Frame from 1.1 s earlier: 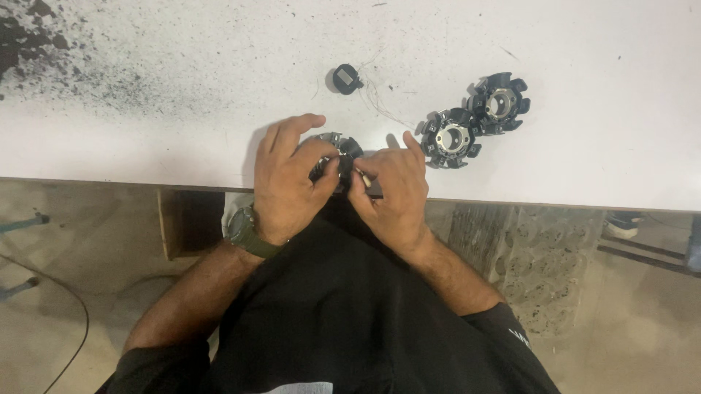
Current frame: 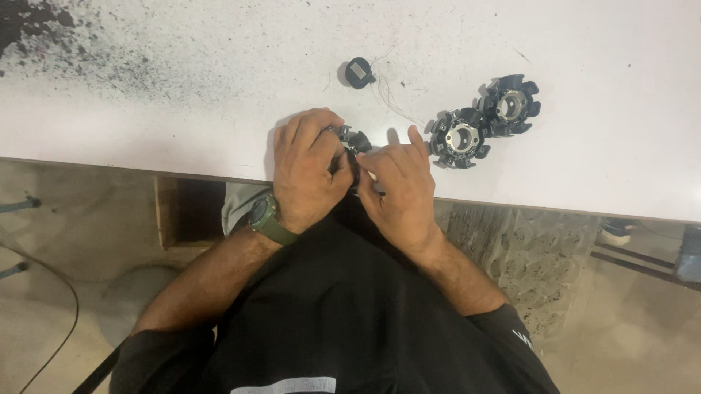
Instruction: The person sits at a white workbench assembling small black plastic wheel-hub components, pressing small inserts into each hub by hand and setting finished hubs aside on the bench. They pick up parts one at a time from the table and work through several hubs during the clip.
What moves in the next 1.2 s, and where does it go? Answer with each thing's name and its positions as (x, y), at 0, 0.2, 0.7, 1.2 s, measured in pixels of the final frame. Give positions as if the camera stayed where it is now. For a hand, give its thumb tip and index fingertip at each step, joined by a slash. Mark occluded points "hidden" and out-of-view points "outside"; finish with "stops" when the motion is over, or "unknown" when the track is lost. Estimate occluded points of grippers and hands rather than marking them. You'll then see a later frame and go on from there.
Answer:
left hand: (342, 155)/(339, 151) (339, 152)/(334, 135) (337, 167)/(342, 152) (334, 154)/(333, 145)

